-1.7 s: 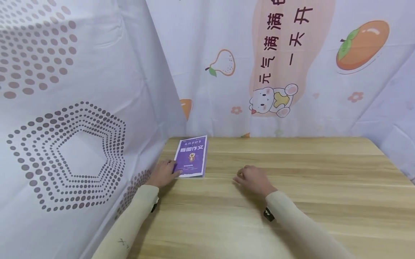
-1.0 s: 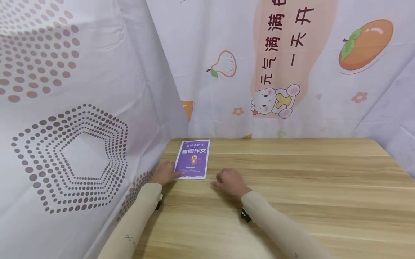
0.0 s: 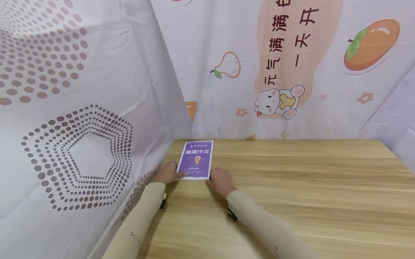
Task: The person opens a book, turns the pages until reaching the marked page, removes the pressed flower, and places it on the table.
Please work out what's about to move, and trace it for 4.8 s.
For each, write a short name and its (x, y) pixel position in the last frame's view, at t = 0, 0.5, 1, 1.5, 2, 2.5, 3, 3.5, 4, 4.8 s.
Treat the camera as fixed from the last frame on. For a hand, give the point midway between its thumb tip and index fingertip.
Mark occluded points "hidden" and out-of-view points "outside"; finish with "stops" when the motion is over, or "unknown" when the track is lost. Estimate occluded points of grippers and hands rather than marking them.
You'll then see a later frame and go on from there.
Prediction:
purple paperback book: (196, 160) (196, 161) (203, 166) (212, 171) (225, 177) (233, 182) stops
left hand: (180, 174) (181, 175) (188, 182) (201, 185) (212, 191) (218, 198) (220, 199) (227, 202) (229, 202) (215, 175)
right hand: (207, 182) (209, 182) (217, 188) (229, 194) (244, 203) (253, 210) (256, 213) (256, 212) (257, 210) (251, 204)

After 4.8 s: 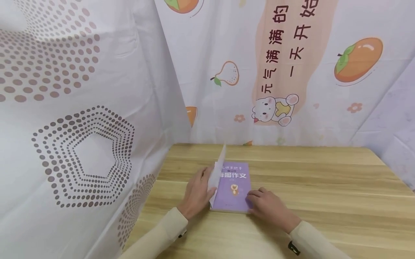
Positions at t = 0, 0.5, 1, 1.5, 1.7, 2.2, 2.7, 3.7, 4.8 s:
purple paperback book: (231, 187) (227, 187) (225, 187) (224, 187) (222, 188) (218, 186) stops
left hand: (213, 178) (207, 191) (220, 207) (221, 199) (213, 182) (207, 188) (216, 202) (219, 208) (219, 193)
right hand: (247, 207) (248, 210) (247, 206) (247, 194) (247, 198) (245, 212) (245, 210) (245, 202) (243, 212)

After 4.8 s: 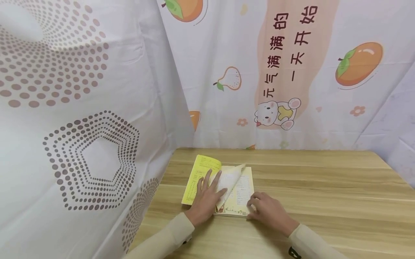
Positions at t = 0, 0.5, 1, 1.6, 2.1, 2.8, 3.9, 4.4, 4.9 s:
left hand: (222, 196) (218, 203) (220, 208) (223, 211) (213, 187) (211, 196) (225, 213) (218, 203) (209, 188)
right hand: (248, 215) (248, 215) (250, 213) (249, 203) (247, 213) (249, 216) (251, 207) (250, 198) (245, 210)

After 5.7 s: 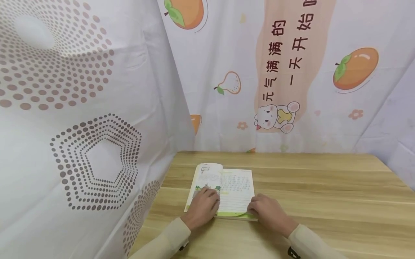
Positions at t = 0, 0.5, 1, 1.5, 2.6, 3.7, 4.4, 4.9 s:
left hand: (217, 203) (223, 215) (218, 199) (213, 191) (223, 211) (216, 190) (216, 208) (223, 213)
right hand: (249, 214) (251, 212) (248, 200) (246, 215) (248, 214) (246, 216) (248, 220) (250, 215)

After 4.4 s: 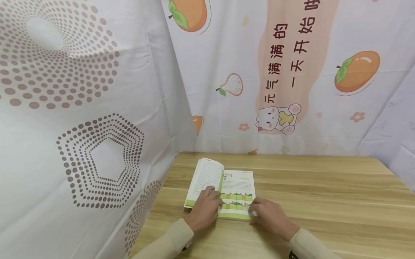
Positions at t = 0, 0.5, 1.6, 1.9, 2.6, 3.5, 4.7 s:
left hand: (217, 209) (224, 213) (217, 192) (217, 193) (216, 205) (224, 216) (218, 191)

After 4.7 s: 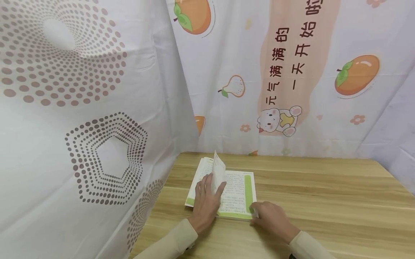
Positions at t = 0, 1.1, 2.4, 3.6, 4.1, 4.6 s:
left hand: (219, 191) (219, 203) (221, 199) (218, 203) (218, 204) (222, 213)
right hand: (251, 222) (252, 219) (253, 204) (250, 221) (252, 218) (254, 214)

